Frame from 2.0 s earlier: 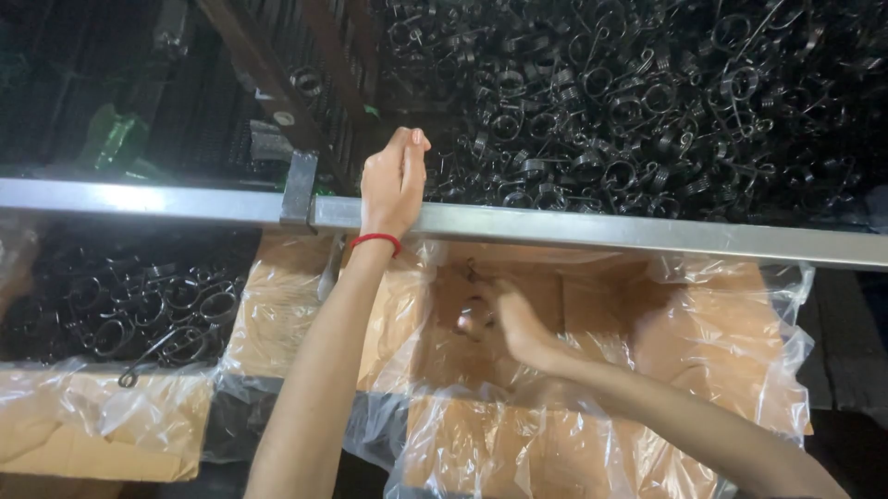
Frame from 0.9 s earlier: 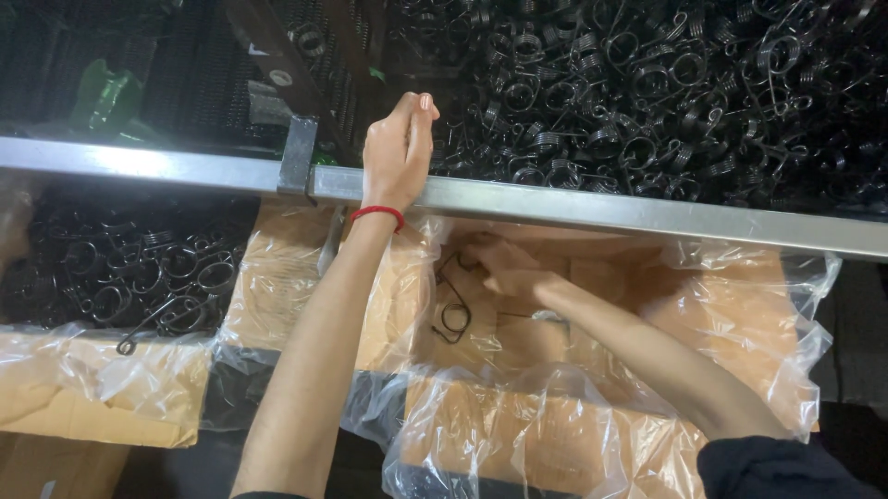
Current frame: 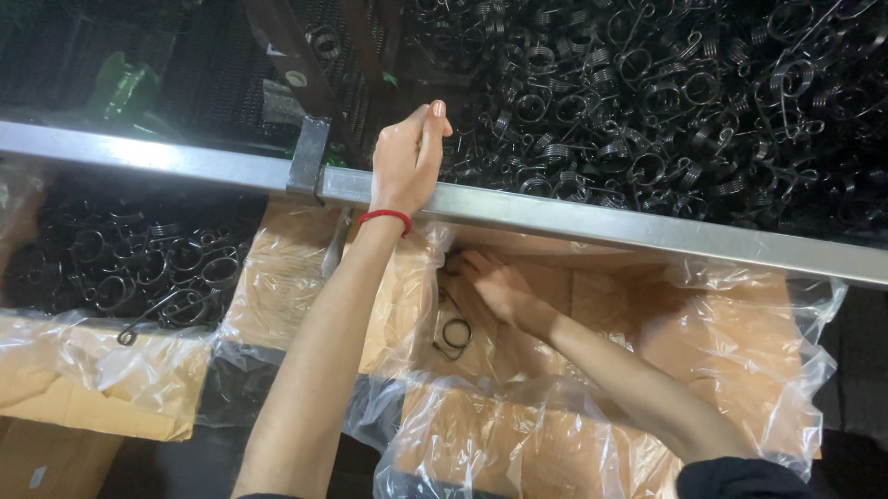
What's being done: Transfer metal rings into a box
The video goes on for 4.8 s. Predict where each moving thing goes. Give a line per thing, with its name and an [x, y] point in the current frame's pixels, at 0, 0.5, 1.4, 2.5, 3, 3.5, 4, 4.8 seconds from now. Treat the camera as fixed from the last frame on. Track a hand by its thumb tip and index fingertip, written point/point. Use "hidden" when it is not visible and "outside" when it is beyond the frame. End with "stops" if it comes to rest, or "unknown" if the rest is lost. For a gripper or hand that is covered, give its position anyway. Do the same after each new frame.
black torsion spring: hidden hidden hidden hidden hidden hidden [654, 129] [714, 145]
tangled clump of black springs: hidden hidden hidden [703, 151] outside hidden hidden hidden
left hand: [432, 103]/[448, 138] [444, 109]/[457, 140] [447, 103]/[455, 115] [454, 119]/[449, 145] [455, 122]/[449, 145] [449, 129]/[453, 144] [456, 129]/[455, 144] [459, 132]/[460, 147]
right hand: [474, 283]/[461, 271] [452, 343]/[442, 287] [507, 149]/[497, 115] [741, 132]/[698, 152] outside [674, 163]/[689, 116] [687, 149]/[669, 126] [733, 158]/[712, 143]

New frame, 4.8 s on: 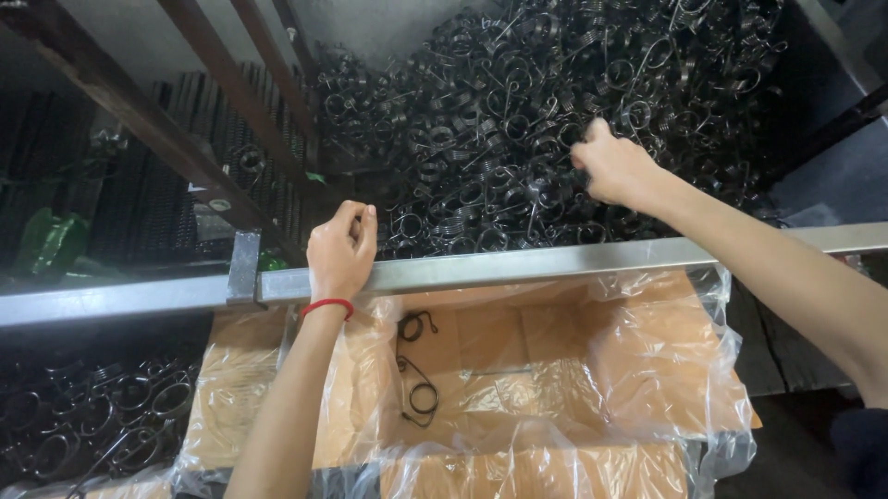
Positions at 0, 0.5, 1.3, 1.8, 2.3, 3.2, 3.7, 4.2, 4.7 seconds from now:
black torsion spring: [583, 173] [483, 168] [396, 193] [402, 200] [408, 210] hidden hidden hidden hidden
tangled clump of black springs: hidden hidden hidden hidden hidden [421, 195] [420, 168] [420, 180] [464, 222]
left hand: [368, 210]/[373, 222] [402, 223]/[383, 212] [387, 230]/[392, 216] [391, 223]/[395, 218] [403, 228]/[401, 219] [419, 238]/[383, 185] [419, 234]/[382, 184] [413, 226]/[364, 170] [395, 218]/[381, 207]
right hand: [600, 180]/[581, 172] [501, 161]/[479, 163] [436, 208]/[401, 195] [425, 216]/[408, 170] [422, 224]/[413, 186] [395, 178]/[406, 143] [418, 147]/[417, 153] [446, 137]/[422, 142] [484, 236]/[480, 192]

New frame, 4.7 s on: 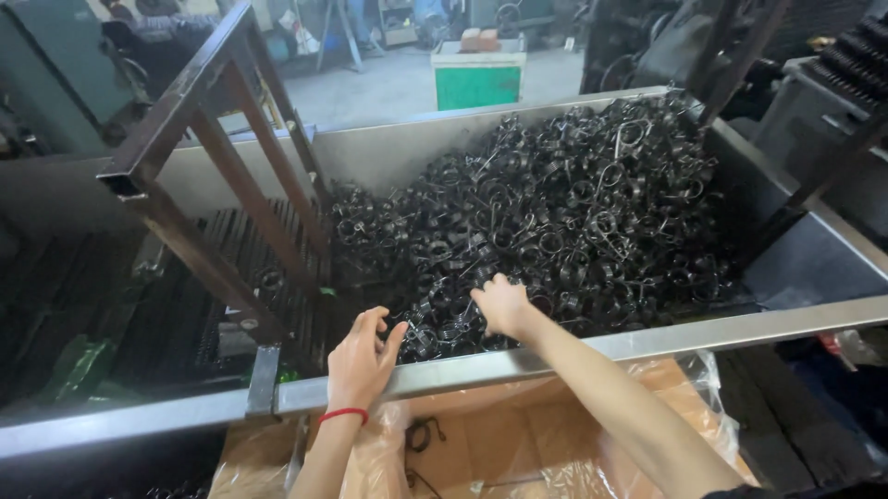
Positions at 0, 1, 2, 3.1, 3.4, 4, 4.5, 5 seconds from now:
black torsion spring: hidden [389, 335] [392, 338] [399, 340] [404, 343] [417, 355] [464, 390] [451, 381]
black torsion spring: hidden hidden [518, 310] [531, 93] [484, 215] [448, 325] [512, 379] [490, 377]
tangled clump of black springs: [465, 326] [454, 278] hidden hidden hidden hidden hidden hidden
left hand: [402, 327]/[389, 318] [398, 339]/[390, 326] [402, 339]/[394, 327] [410, 344]/[400, 337] [424, 345]/[405, 328] [446, 373]/[426, 324] [481, 417]/[474, 366] [481, 384]/[454, 382]
right hand: [485, 338]/[478, 297] [484, 269]/[503, 233] [510, 334]/[515, 312] [513, 77]/[511, 71] [475, 188]/[478, 199] [445, 307]/[432, 311] [493, 374]/[484, 352] [503, 388]/[483, 372]

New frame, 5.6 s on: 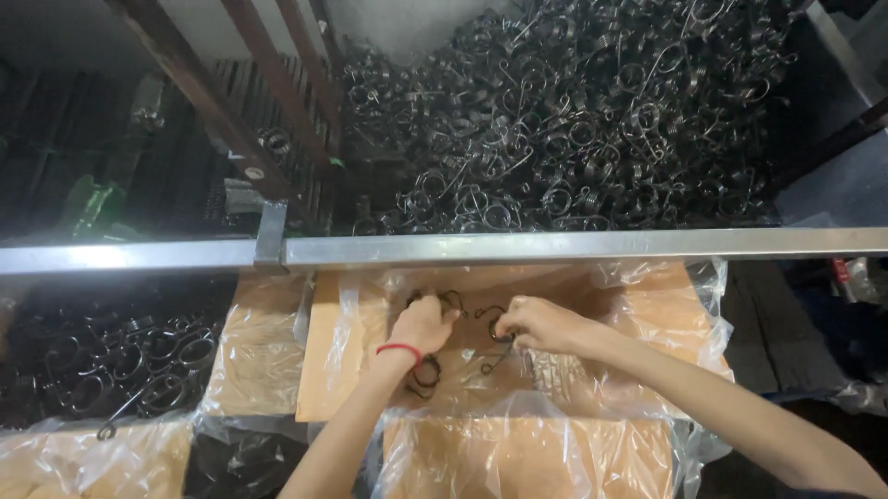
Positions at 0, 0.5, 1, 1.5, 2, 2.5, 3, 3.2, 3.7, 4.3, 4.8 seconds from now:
black torsion spring: [499, 327] [488, 305] [489, 302] [493, 303] [481, 308] [475, 315] stops
black torsion spring: hidden hidden hidden hidden hidden hidden hidden [471, 208] [530, 67] [543, 129] [594, 197]
left hand: [457, 312]/[437, 314] [438, 323]/[451, 289] [440, 326]/[437, 301] [444, 328]/[444, 295] [435, 315]/[438, 311] [374, 260]/[377, 244] [335, 193]/[331, 199] [336, 193]/[333, 200] [342, 201]/[339, 209] stops
right hand: [514, 349]/[500, 337] [507, 325]/[487, 311] [503, 328]/[501, 313] [508, 328]/[509, 319] [497, 310]/[494, 304] [551, 301]/[547, 279] [483, 220]/[461, 207] [490, 216]/[479, 206] [519, 73]/[529, 78] [537, 156]/[549, 119] [591, 203]/[598, 193]

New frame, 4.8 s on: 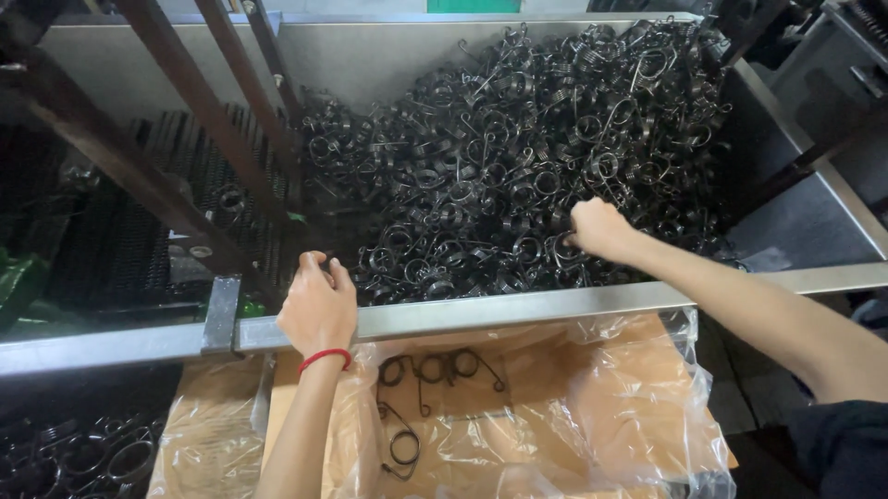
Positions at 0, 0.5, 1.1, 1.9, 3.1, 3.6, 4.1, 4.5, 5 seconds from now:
black torsion spring: [572, 236] [580, 206] [493, 380] [493, 369] stops
black torsion spring: [563, 249] [565, 215] [509, 385] [533, 361] [526, 371] stops
black torsion spring: hidden hidden hidden hidden hidden [458, 251] [490, 157] [509, 165] [507, 176]
black torsion spring: hidden hidden hidden hidden hidden hidden [470, 190] [490, 195] [486, 186]
left hand: [331, 263]/[323, 262] [334, 264]/[329, 265] [335, 265]/[331, 269] [334, 264]/[331, 269] [342, 267]/[336, 270] [337, 268]/[332, 271] [339, 269]/[337, 279] stops
right hand: [570, 242]/[575, 232] [585, 214]/[577, 197] [503, 374]/[498, 372] [536, 371]/[545, 366] [471, 254]/[466, 247] [453, 255]/[459, 251] [485, 166]/[501, 167] [495, 175]/[514, 175] [503, 179]/[510, 172]

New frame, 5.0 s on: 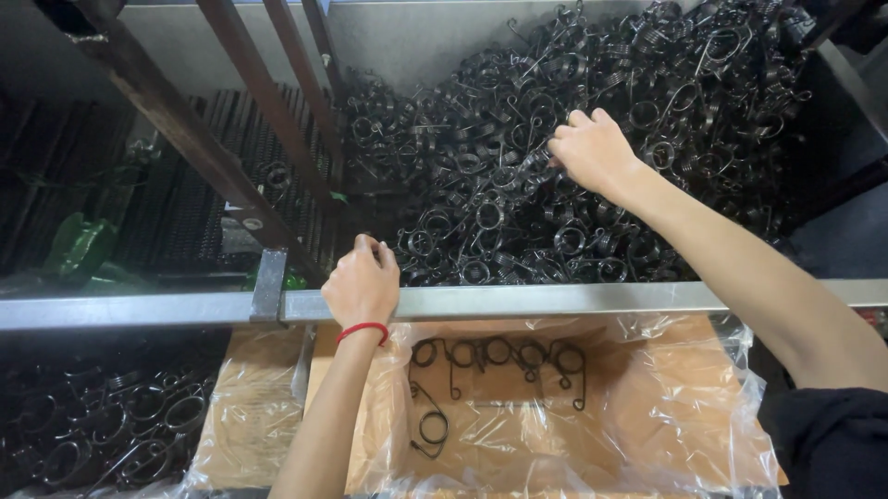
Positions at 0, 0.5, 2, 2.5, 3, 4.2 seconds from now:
black torsion spring: [558, 159] [585, 142] [581, 342] [580, 358] [572, 367] [572, 367]
black torsion spring: [536, 169] hidden [494, 370] [485, 391] stops
left hand: [382, 248]/[378, 256] [388, 246]/[384, 254] [482, 372]/[477, 348] [499, 358]/[494, 358] [357, 236]/[350, 243] [365, 252]/[358, 256]
right hand: [554, 162]/[561, 155] [567, 137]/[580, 135] [575, 358]/[578, 354] [560, 387]/[562, 378] [480, 210]/[486, 188] [617, 162]/[615, 160]

